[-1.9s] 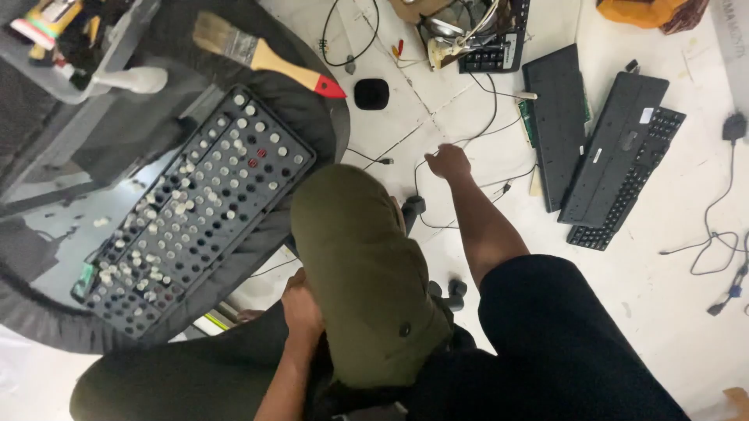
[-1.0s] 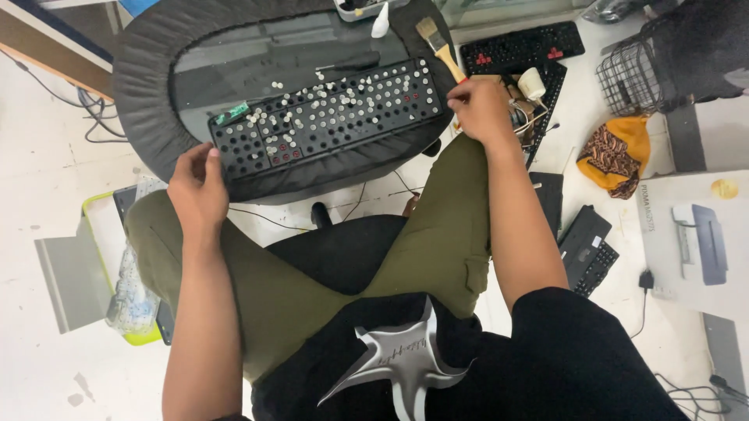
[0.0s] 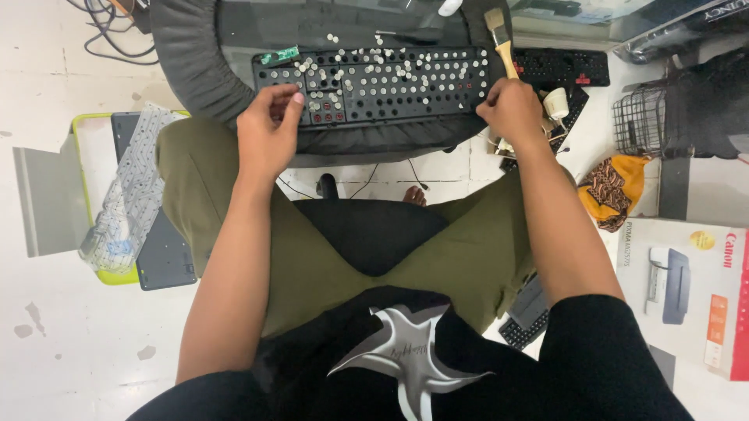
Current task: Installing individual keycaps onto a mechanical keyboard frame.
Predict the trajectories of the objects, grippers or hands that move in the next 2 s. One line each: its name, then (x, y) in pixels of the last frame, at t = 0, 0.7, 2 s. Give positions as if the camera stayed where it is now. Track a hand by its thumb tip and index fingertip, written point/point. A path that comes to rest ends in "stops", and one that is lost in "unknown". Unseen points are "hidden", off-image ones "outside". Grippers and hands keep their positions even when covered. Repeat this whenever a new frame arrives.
left hand: (297, 97)/(298, 91) (297, 92)/(296, 90) (347, 129)/(347, 134)
right hand: (484, 108)/(490, 105) (486, 106)/(490, 105) (542, 263)/(530, 270)

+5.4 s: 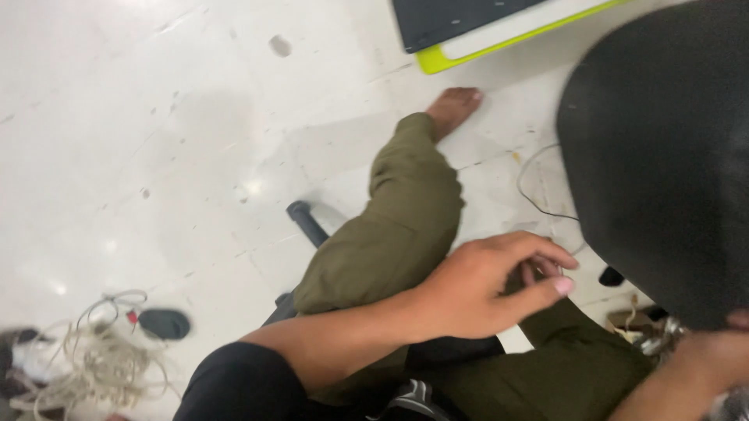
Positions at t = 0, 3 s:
left hand: (564, 287)/(573, 266) outside

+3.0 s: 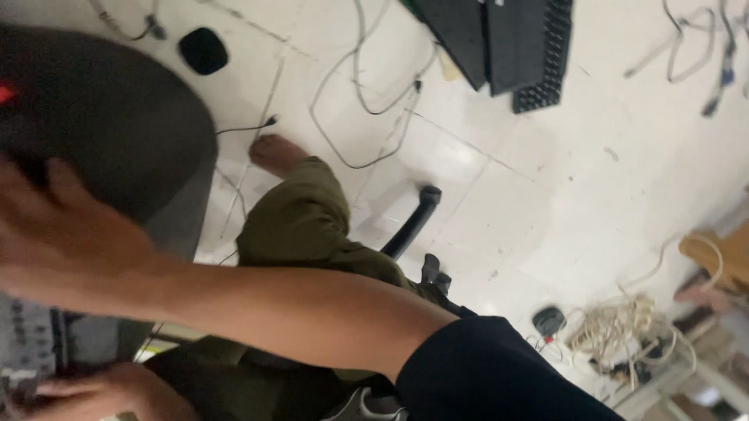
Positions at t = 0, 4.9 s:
left hand: (56, 378)/(20, 379) outside

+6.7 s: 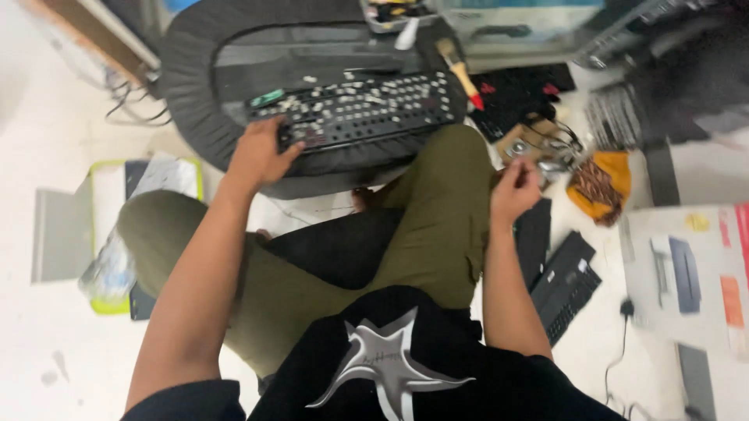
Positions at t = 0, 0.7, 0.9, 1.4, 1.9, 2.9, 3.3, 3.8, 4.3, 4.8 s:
left hand: (301, 143)/(280, 117) (282, 118)/(276, 105) (265, 103)/(264, 91) (258, 116)/(254, 106) (260, 105)/(254, 106) (253, 101)/(247, 105) (239, 88)/(236, 93) (271, 114)/(269, 112) (274, 106)/(265, 103) (277, 114)/(277, 108)
right hand: (515, 162)/(515, 160) (362, 98)/(357, 91) (349, 104)/(345, 99) (289, 91)/(283, 84) (284, 102)/(286, 100) (290, 97)/(285, 93) (292, 94)/(285, 90) (294, 90)/(289, 78) (290, 77)/(279, 71) (291, 101)/(287, 95)

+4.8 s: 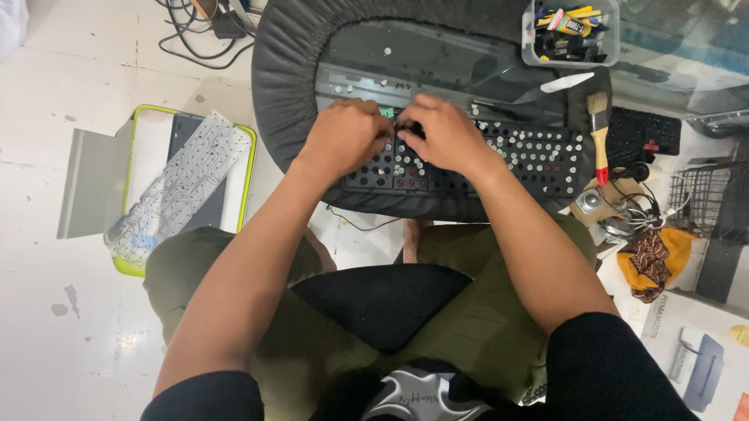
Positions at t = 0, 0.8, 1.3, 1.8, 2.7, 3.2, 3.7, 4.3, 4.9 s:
left hand: (381, 140)/(383, 132) (382, 181)/(376, 164) (375, 111)/(370, 108) (394, 166)/(391, 162) (401, 153)/(399, 146) (381, 98)/(370, 91) (403, 160)/(399, 148) (405, 158)/(398, 167) (404, 147)/(398, 142)
right hand: (406, 135)/(404, 126) (405, 145)/(398, 135) (408, 141)/(399, 132) (415, 139)/(407, 136) (441, 129)/(430, 125) (424, 174)/(421, 165) (425, 168)/(427, 166) (423, 168)/(428, 169) (430, 145)/(433, 136)

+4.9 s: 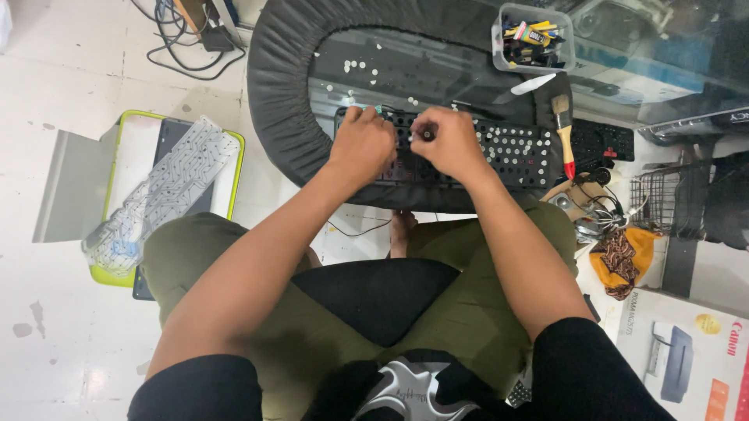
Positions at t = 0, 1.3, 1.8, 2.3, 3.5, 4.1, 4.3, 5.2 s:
small green circuit board with brown back: (367, 109) (367, 109) (367, 109) (367, 109) (358, 111) (359, 108) (406, 64) (421, 70)
left hand: (389, 142)/(384, 139) (365, 118)/(362, 102) (321, 111)/(346, 91) (324, 107)/(339, 89) (327, 117)/(342, 100) (327, 116)/(344, 93) (327, 114)/(345, 89) (333, 123)/(346, 99)
right hand: (413, 139)/(416, 130) (389, 127)/(389, 121) (382, 91)/(376, 81) (371, 113)/(366, 105) (369, 126)/(364, 109) (373, 114)/(368, 106) (409, 78)/(406, 75) (418, 80)/(418, 79)

